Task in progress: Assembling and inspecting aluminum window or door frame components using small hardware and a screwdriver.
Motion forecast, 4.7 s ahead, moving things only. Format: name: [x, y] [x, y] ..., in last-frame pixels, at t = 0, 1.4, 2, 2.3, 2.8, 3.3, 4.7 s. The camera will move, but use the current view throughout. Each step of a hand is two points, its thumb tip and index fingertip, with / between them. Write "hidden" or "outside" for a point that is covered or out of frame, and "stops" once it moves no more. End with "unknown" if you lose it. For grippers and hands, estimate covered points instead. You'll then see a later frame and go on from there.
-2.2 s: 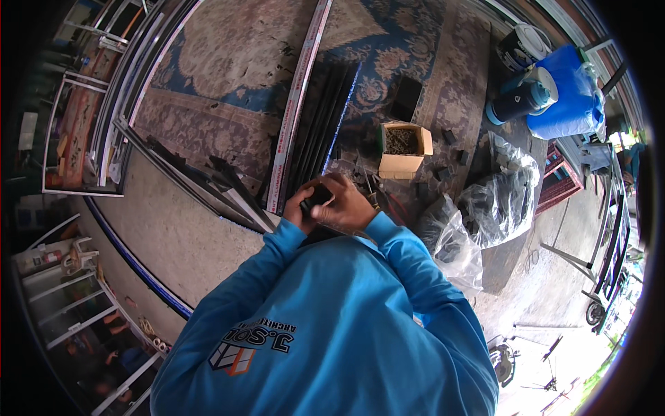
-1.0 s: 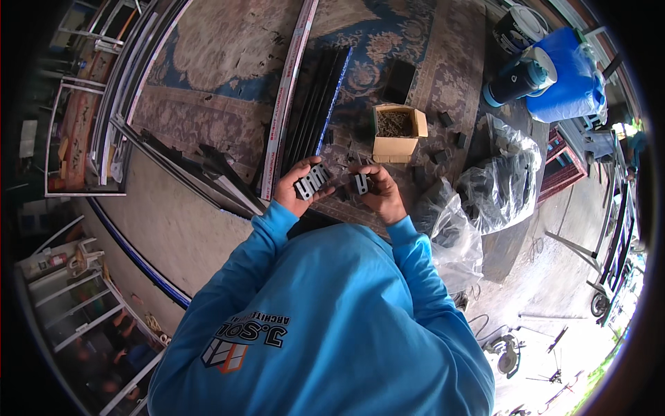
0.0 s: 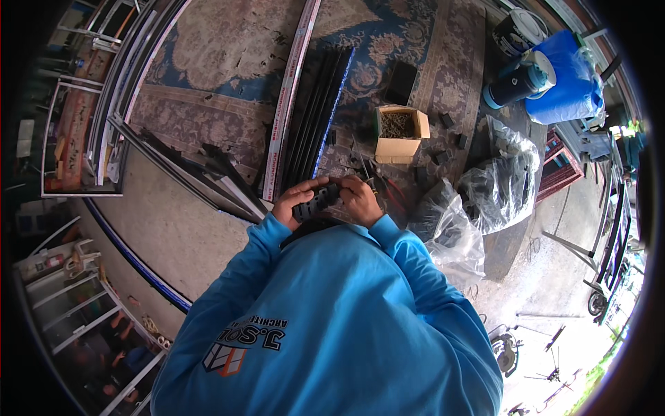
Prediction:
stack of black roller blocks: [313, 204] [293, 189] [294, 203] [302, 206] [310, 212] [289, 223] [301, 167]
small black roller block: hidden [359, 162] [341, 183] [334, 189] hidden hidden hidden
left hand: [309, 191]/[324, 179] [286, 173]/[299, 169] [289, 189]/[296, 181] [302, 191]/[311, 185] [313, 199]/[317, 189] [286, 206]/[295, 197] [298, 149]/[300, 142]
right hand: [345, 191]/[333, 178] [356, 178]/[362, 148] [346, 166]/[336, 176] [341, 167]/[333, 183] [316, 186]/[321, 183] [325, 146]/[328, 141] [341, 143]/[340, 135]

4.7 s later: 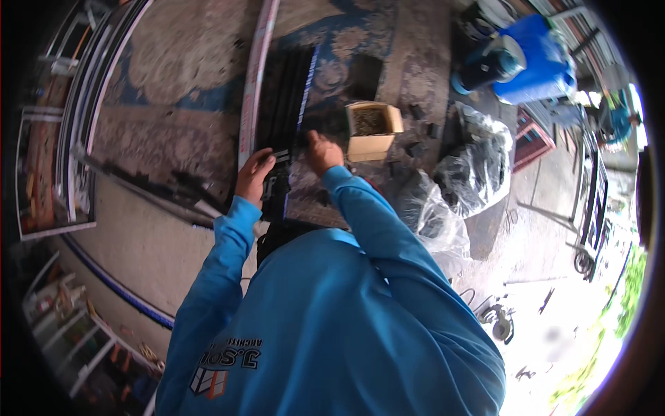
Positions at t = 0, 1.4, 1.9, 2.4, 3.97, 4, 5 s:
black roller block with silver slot: hidden [373, 191] [348, 204] [337, 234] [309, 228] [314, 226] [284, 200]
left hand: [271, 159]/[271, 150] [360, 186]/[365, 181] [333, 204]/[339, 189] [327, 241]/[325, 228] [307, 233]/[308, 215] [315, 232]/[315, 216] [198, 217]/[204, 203]
right hand: [312, 146]/[310, 137] [365, 207]/[373, 179] [342, 226]/[350, 191] [338, 252]/[345, 217] [323, 215]/[305, 216] [329, 211]/[310, 213] [297, 186]/[280, 177]

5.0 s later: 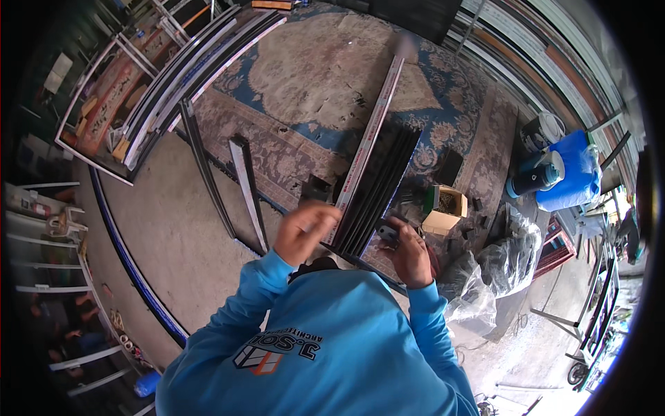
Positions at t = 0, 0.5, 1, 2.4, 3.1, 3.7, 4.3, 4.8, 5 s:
black roller block with silver slot: [389, 235] [347, 182] [342, 173] [325, 172] [330, 177] [319, 169] [317, 181] [320, 165] [326, 165]
left hand: [329, 220]/[335, 212] [309, 163]/[326, 165] [305, 171]/[327, 175] [318, 173]/[328, 171] [316, 172]/[322, 168] [325, 179]/[321, 155] [326, 189]/[323, 162] [314, 174]/[322, 163] [314, 170]/[324, 161]
right hand: [405, 227]/[390, 218] [360, 183]/[355, 168] [344, 184]/[342, 162] [326, 183]/[320, 167] [337, 190]/[331, 169] [333, 174]/[328, 157] [329, 174]/[327, 163] [326, 176]/[325, 153] [331, 172]/[332, 153]

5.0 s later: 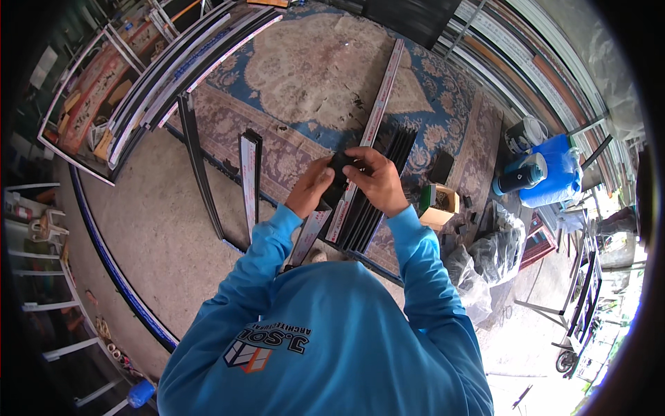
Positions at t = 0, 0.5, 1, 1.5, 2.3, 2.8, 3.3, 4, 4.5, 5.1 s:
black roller block with silver slot: [342, 163] [343, 174] [347, 177] [353, 177] [351, 182] [344, 185] [344, 187] [347, 194] hidden hidden
left hand: [330, 169]/[335, 160] [317, 161]/[335, 170] [324, 164]/[337, 179] [337, 169]/[342, 176] [337, 173]/[342, 186] [337, 177]/[340, 192] [338, 176]/[337, 190] [320, 169]/[330, 181] [301, 182]/[313, 189] [223, 147]/[228, 146]
right hand: [348, 171]/[348, 153] [345, 183]/[346, 167] [348, 184]/[347, 169] [354, 183]/[353, 168] [352, 191]/[350, 178] [351, 191]/[350, 179] [350, 195]/[352, 184] [346, 205]/[352, 184] [362, 241]/[364, 226] [383, 260]/[384, 250]

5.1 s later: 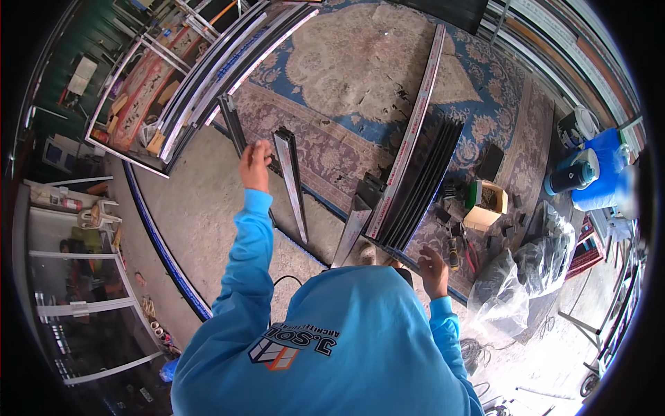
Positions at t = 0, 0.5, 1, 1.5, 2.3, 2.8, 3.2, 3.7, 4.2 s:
left hand: [260, 144]/[266, 143] [293, 147]/[277, 123] [264, 157]/[274, 159] [316, 230]/[317, 230] [302, 271]/[300, 267] [313, 264]/[311, 258] [303, 256]/[302, 256] [308, 262]/[306, 258] [311, 262]/[308, 259]
right hand: [422, 260]/[424, 249] [423, 261]/[425, 248] [430, 263]/[432, 251] [434, 282]/[439, 268] [495, 232]/[503, 235] [502, 226]/[513, 217] [493, 230]/[504, 220] [513, 218]/[520, 218] [512, 216]/[521, 214]

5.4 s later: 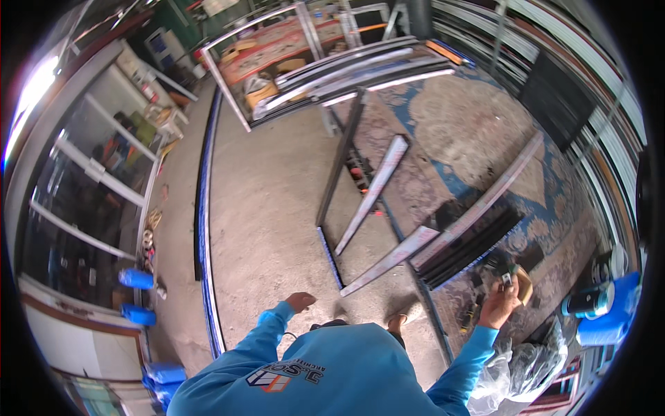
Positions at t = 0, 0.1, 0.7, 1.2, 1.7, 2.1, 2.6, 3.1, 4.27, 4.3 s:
black roller block with metal insert: [506, 281] [495, 285] [425, 216] [445, 260] [314, 316] [296, 311] [284, 249] [238, 129] [232, 121] [233, 120]
partly assembled aluminum window frame: [374, 193] [374, 193] [374, 193] [389, 195] [389, 206] [388, 207] [371, 200] [318, 171] [306, 165] [306, 164]
left hand: [315, 298]/[314, 298] [317, 296]/[317, 295] [322, 213]/[327, 207] [363, 112]/[359, 98] [379, 105]/[380, 98] [374, 107]/[368, 90] [321, 111]/[317, 96] [252, 158]/[265, 145] stops
right hand: [511, 289]/[513, 273] [499, 290]/[503, 276] [429, 233]/[440, 214] [469, 270]/[465, 260] [335, 337]/[331, 326] [316, 324]/[310, 316] [298, 254]/[305, 253] [240, 136]/[259, 137] [236, 133]/[242, 126] [236, 132]/[242, 125]

